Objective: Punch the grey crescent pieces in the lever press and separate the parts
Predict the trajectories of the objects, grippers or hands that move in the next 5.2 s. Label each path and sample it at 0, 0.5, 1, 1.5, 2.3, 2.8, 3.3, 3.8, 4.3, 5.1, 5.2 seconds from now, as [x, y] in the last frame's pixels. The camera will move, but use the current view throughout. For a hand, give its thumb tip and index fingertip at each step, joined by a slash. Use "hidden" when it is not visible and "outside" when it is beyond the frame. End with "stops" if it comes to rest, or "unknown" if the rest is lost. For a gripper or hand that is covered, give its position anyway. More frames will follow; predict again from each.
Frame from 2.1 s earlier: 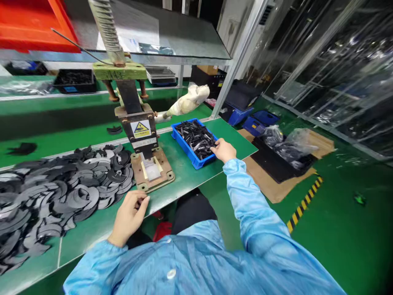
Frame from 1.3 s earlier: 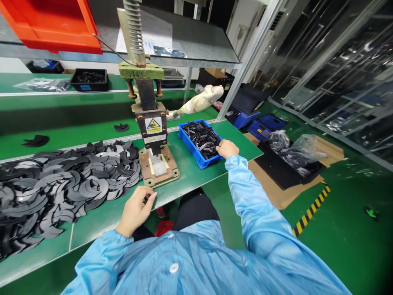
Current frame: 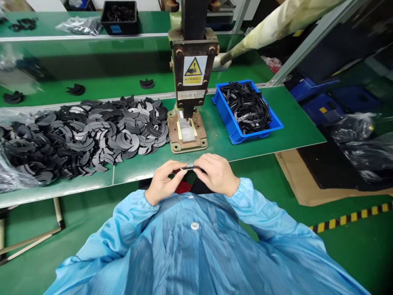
cloth-wrapped press lever: [276, 25] [276, 25] [257, 99] [232, 100] [233, 98] [233, 98] [233, 98] [233, 102] [235, 102] [237, 101] [233, 101]
narrow black plastic clip: [189, 167] [182, 124] [188, 125] [185, 123] stops
grey crescent piece: hidden hidden hidden hidden hidden [112, 176] [113, 178] [141, 148] [180, 120] [183, 124] [182, 126]
left hand: [185, 172]/[187, 166] [175, 127]/[177, 125] [180, 127]/[185, 127] [170, 160]/[172, 153] [117, 176]/[101, 164] [115, 187]/[116, 177] [106, 187]/[114, 178] [143, 147]/[142, 148] [187, 120]/[180, 121] [192, 124]/[186, 121] [190, 122]/[186, 121]
right hand: [195, 170]/[195, 168] [288, 69]/[308, 17] [257, 112]/[254, 118] [230, 139]/[231, 137] [227, 141]/[236, 137] [226, 138]/[235, 137] [226, 140]/[235, 137] [227, 138]/[233, 139] [230, 137]/[233, 140] stops

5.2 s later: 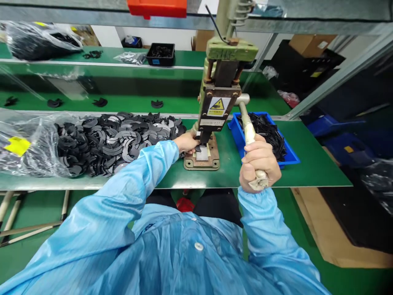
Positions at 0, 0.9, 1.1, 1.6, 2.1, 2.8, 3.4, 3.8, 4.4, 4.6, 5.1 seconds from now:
cloth-wrapped press lever: [250, 134] [247, 131] [248, 132] [248, 133] [250, 133] [250, 134] [250, 133] [323, 73] [325, 80] stops
narrow black plastic clip: [201, 143] [201, 143] [201, 143] [201, 143] [201, 143] hidden hidden hidden [208, 169] [206, 169] [203, 171]
grey crescent piece: [198, 145] [201, 146] [201, 146] [201, 146] [201, 146] [201, 146] [201, 146] [200, 148] [203, 172] [199, 171] [202, 174]
grey crescent piece: hidden hidden [127, 160] [173, 167] [188, 139] [194, 137] [194, 141] [193, 145] [194, 169] [192, 169] [196, 170]
left hand: [206, 142]/[201, 141] [122, 167]/[125, 162] [122, 167]/[127, 159] [174, 169]/[177, 167] [191, 142]/[186, 145] [197, 142]/[191, 143] [199, 143]/[192, 143] [199, 142]/[192, 144] [204, 168]/[192, 169] [203, 167]/[190, 169] [199, 167]/[189, 164]
right hand: [245, 164]/[248, 168] [240, 168]/[249, 166] [240, 168]/[250, 166] [242, 165]/[247, 167] [244, 163]/[248, 167] [245, 165]/[247, 167] [245, 165]/[248, 168] [286, 86]/[345, 32] [199, 172]/[199, 168] [199, 173]/[198, 169] [203, 177]/[201, 173]

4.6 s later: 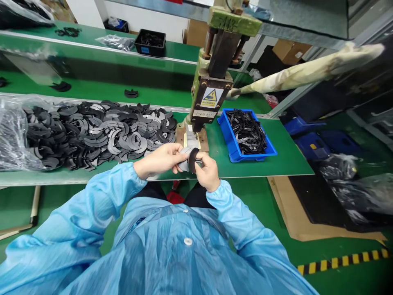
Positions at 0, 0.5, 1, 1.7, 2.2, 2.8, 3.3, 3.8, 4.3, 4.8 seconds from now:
narrow black plastic clip: [196, 161] [194, 163] [180, 133] hidden hidden hidden hidden hidden hidden hidden
grey crescent piece: [192, 160] [195, 162] [179, 122] [180, 97] stops
grey crescent piece: [184, 159] [189, 160] [179, 136] hidden hidden hidden hidden hidden hidden hidden
narrow black plastic clip: hidden hidden hidden hidden hidden [257, 150] [222, 160] [195, 175] [194, 173] [192, 137]
left hand: [196, 156]/[183, 159] [191, 157]/[181, 154] [182, 131]/[172, 134] [164, 87]/[162, 93] [180, 167]/[178, 167] [182, 168]/[180, 170] [190, 171]/[191, 164] [194, 180]/[195, 176] [201, 180]/[192, 176] [189, 138]/[188, 137]
right hand: [191, 163]/[191, 159] [195, 166]/[193, 164] [215, 157]/[215, 148] [218, 158]/[215, 156] [260, 151]/[258, 148] [254, 146]/[258, 144] [227, 160]/[224, 158] [200, 173]/[196, 173] [197, 175]/[191, 173] [305, 104]/[320, 66]

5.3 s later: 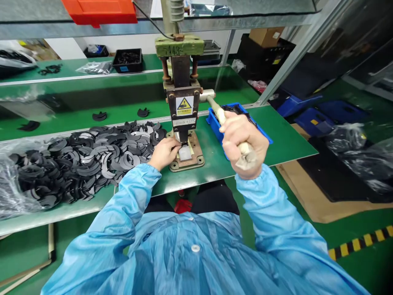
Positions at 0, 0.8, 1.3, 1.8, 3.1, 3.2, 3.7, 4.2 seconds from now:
cloth-wrapped press lever: [228, 127] [213, 124] [212, 122] [211, 122] [213, 125] [213, 126] [215, 126] [218, 127]
grey crescent piece: hidden hidden hidden [73, 185] [158, 175] [160, 179] [162, 176] [168, 149]
left hand: [179, 146]/[181, 147] [110, 193]/[106, 189] [77, 192]/[75, 195] [84, 180]/[76, 179] [163, 178]/[159, 180] [167, 178]/[163, 177] [166, 181]/[163, 175] [172, 146]/[166, 148]
right hand: [221, 144]/[229, 149] [216, 157]/[225, 156] [217, 158]/[227, 154] [215, 159]/[226, 155] [213, 157]/[223, 157] stops

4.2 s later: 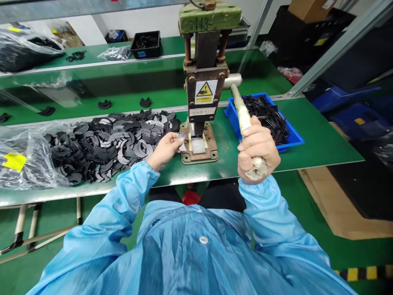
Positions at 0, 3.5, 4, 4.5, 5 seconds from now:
grey crescent piece: [182, 141] [196, 139] stops
grey crescent piece: hidden [61, 163] [170, 172] [184, 136] [188, 134]
left hand: [186, 138]/[180, 140] [61, 156]/[63, 163] [171, 159]/[169, 160] [190, 139]/[184, 135] [192, 135]/[185, 136]
right hand: [237, 154]/[242, 155] [245, 145]/[253, 153] [238, 153]/[244, 155] stops

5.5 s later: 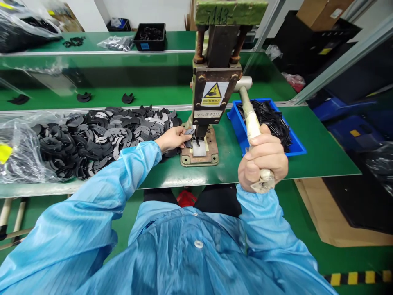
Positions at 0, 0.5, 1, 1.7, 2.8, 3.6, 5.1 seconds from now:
cloth-wrapped press lever: [252, 125] [316, 114] [371, 34] stops
narrow black plastic clip: hidden hidden [200, 156] [198, 164] [205, 165] [204, 166] hidden
grey crescent piece: [198, 141] [198, 141] [196, 154] [196, 159] [210, 164] [199, 164] hidden
grey crescent piece: [190, 134] [189, 139] [181, 156] [190, 167] [190, 164] [187, 164] hidden
left hand: [195, 137]/[185, 137] [196, 136]/[187, 138] [187, 155]/[178, 156] [195, 163]/[180, 168] [206, 177]/[195, 162] [197, 165]/[190, 166] [160, 84]/[158, 86]
right hand: [247, 164]/[251, 165] [305, 127]/[324, 87] [197, 163]/[198, 150] [195, 172]/[194, 169] [203, 171]/[203, 167] [200, 171]/[198, 165] [225, 162]/[222, 159]

